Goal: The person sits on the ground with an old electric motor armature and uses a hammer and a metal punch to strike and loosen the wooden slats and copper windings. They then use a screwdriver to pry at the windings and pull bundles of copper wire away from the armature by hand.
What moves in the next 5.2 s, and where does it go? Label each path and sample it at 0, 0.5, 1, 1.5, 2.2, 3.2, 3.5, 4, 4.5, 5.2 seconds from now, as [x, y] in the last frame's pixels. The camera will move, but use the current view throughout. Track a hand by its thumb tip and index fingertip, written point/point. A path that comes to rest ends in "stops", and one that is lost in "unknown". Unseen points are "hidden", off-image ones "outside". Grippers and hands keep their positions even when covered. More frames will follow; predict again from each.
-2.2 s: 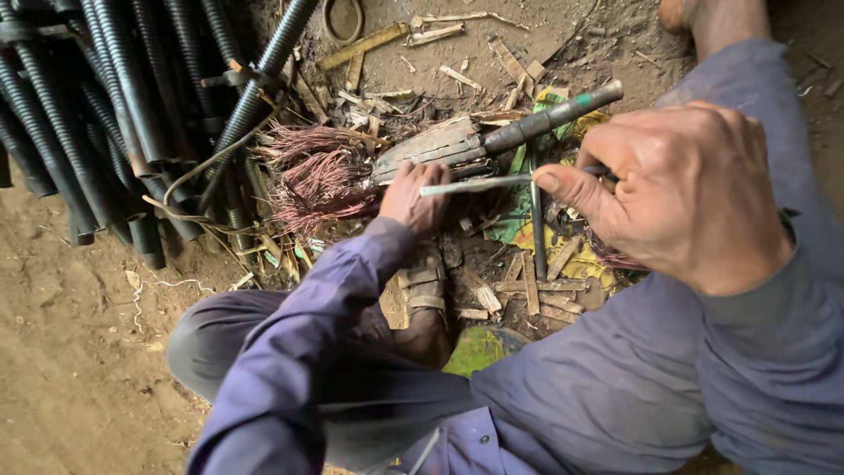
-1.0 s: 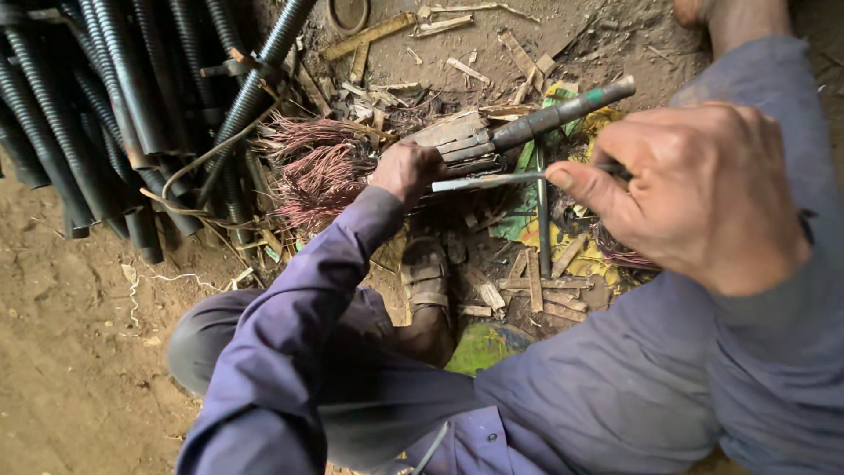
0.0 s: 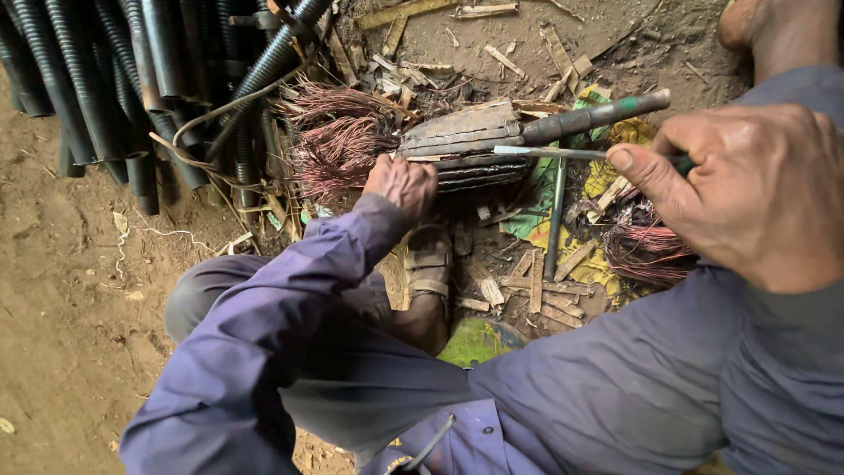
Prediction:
green-handled screwdriver: [600, 156] [595, 158] [611, 151] [620, 139] [619, 128] [577, 149] [587, 161] [582, 149] [564, 155] [558, 178]
left hand: [418, 187]/[416, 175] [411, 187]/[405, 180] [400, 160]/[402, 146] [455, 161]/[459, 157] [459, 174]/[461, 171] [462, 231]/[463, 220] [457, 240]/[461, 228] [456, 257]/[457, 244] [465, 265]/[458, 262] [476, 253]/[474, 243]
right hand: [612, 155]/[666, 165] [603, 158]/[668, 173] [623, 152]/[675, 167] [625, 156]/[662, 151] [645, 137]/[659, 139] [608, 163]/[613, 164] [601, 171]/[610, 180] [609, 160]/[614, 161] [582, 175]/[587, 176] [583, 205]/[583, 188]

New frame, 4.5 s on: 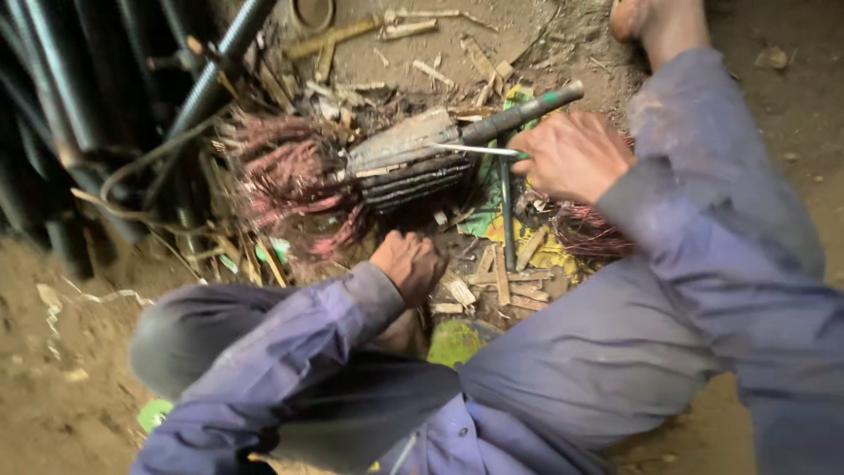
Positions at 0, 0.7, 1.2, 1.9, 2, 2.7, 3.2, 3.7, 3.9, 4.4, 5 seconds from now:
green-handled screwdriver: [504, 152] [502, 173] [484, 182] [482, 182] [483, 182] [483, 183] [473, 180] [483, 158] [484, 136] [494, 154] [498, 114]
left hand: [431, 271]/[425, 270] [440, 257]/[436, 249] [438, 219]/[423, 183] [419, 180]/[405, 164] [420, 177]/[408, 169] [426, 169]/[420, 158] [429, 172]/[423, 169] [430, 177]/[424, 169] [428, 176]/[422, 170] [427, 177]/[421, 168] [423, 185]/[419, 173]
right hand: [523, 167]/[527, 167] [529, 194]/[526, 178] [502, 212]/[500, 194] [503, 207]/[493, 189] [504, 207]/[494, 190] [504, 214]/[494, 188] [482, 207]/[485, 199] [489, 156]/[494, 159] [513, 128]/[495, 121] [518, 160]/[506, 147] [526, 108]/[504, 101]

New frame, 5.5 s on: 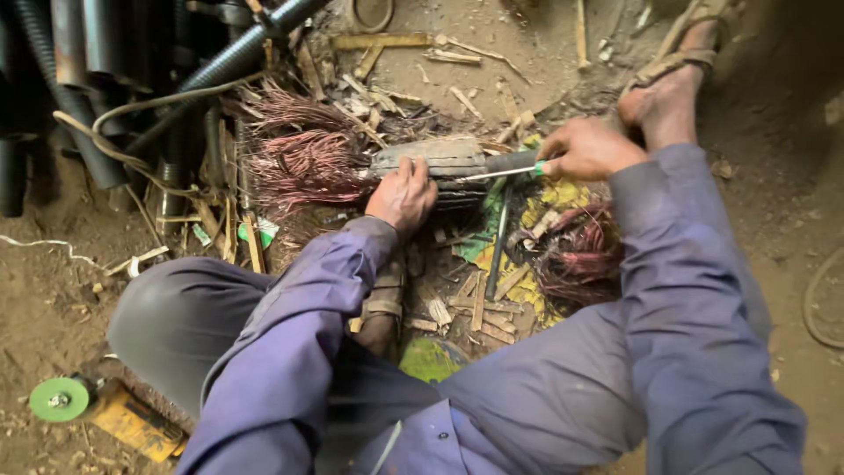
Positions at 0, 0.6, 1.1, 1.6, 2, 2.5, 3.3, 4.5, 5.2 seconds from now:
green-handled screwdriver: [517, 170] [576, 203] [577, 195] [569, 206] [561, 208] [572, 208] [504, 203] hidden hidden
motor armature with copper windings: [427, 172] [432, 164] [425, 168] [422, 170] [410, 166] [407, 168] [426, 167] stops
left hand: [423, 198]/[426, 181] [471, 166]/[463, 170] [421, 174]/[414, 176] [418, 186]/[408, 176] [403, 192]/[395, 182] [400, 178]/[389, 178] [435, 155]/[423, 162] [388, 203]/[374, 195] [428, 310]/[396, 249]
right hand: [546, 171]/[539, 160] [592, 211]/[595, 199] [596, 203]/[602, 190] [592, 215]/[593, 199] [578, 218]/[589, 214] [587, 219]/[597, 206] [507, 230]/[510, 225] [572, 230]/[565, 209] [510, 247]/[506, 248]

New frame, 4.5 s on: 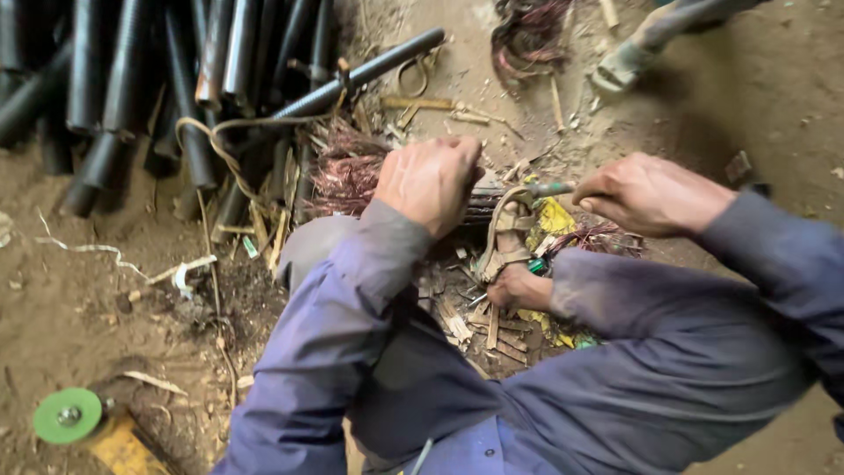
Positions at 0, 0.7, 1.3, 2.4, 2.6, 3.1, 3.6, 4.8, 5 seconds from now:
left hand: [470, 170]/[461, 164] [523, 216]/[510, 163] [467, 252]/[457, 217] [425, 292]/[431, 251] [447, 288]/[451, 253] [458, 312]/[467, 263] [419, 313]/[425, 262] [580, 369]/[562, 358] [577, 370]/[561, 360]
right hand: [588, 209]/[578, 200] [523, 259]/[518, 262] [465, 215]/[458, 209] [464, 191]/[463, 207] [474, 182]/[469, 199] [415, 213]/[413, 219] [450, 209]/[446, 198] [472, 205]/[476, 198] [468, 205]/[470, 194]

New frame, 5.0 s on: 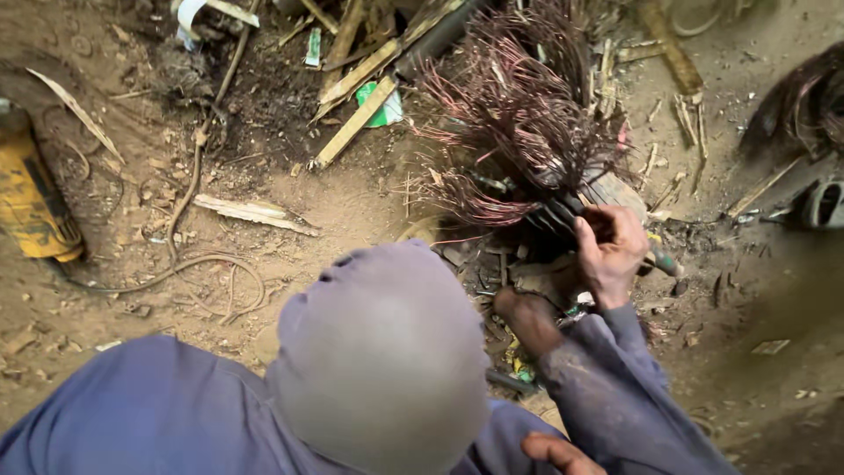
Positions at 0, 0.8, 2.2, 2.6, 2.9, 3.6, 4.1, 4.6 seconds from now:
left hand: [535, 468]/[528, 443] [507, 473]/[503, 450] [481, 461]/[482, 442] [457, 458]/[459, 439] [421, 355]/[421, 332] [563, 254]/[586, 224] [595, 281]/[617, 234] [569, 289]/[584, 240]
right hand: [580, 217]/[594, 207] [524, 287]/[508, 255] [560, 266]/[568, 236] [534, 277]/[558, 237] [479, 232]/[507, 184] [542, 248]/[563, 261] [591, 266]/[606, 269] [542, 265]/[557, 267]

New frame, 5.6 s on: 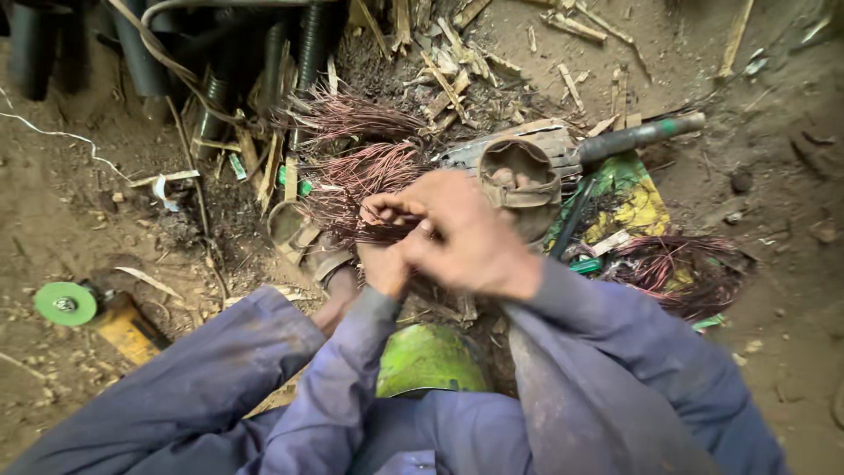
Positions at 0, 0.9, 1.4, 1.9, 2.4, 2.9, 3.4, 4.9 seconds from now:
left hand: [433, 219]/[412, 203] [395, 136]/[365, 140] [378, 163]/[337, 156] [376, 177]/[330, 173] [381, 177]/[335, 172] [393, 171]/[361, 173] [401, 171]/[360, 172] [397, 176]/[379, 178]
right hand: [423, 236]/[418, 197] [507, 334]/[497, 326] [569, 201]/[575, 187] [570, 178]/[575, 169] [570, 177]/[576, 174] [551, 165]/[544, 172] [414, 249]/[417, 254] [444, 231]/[447, 224]

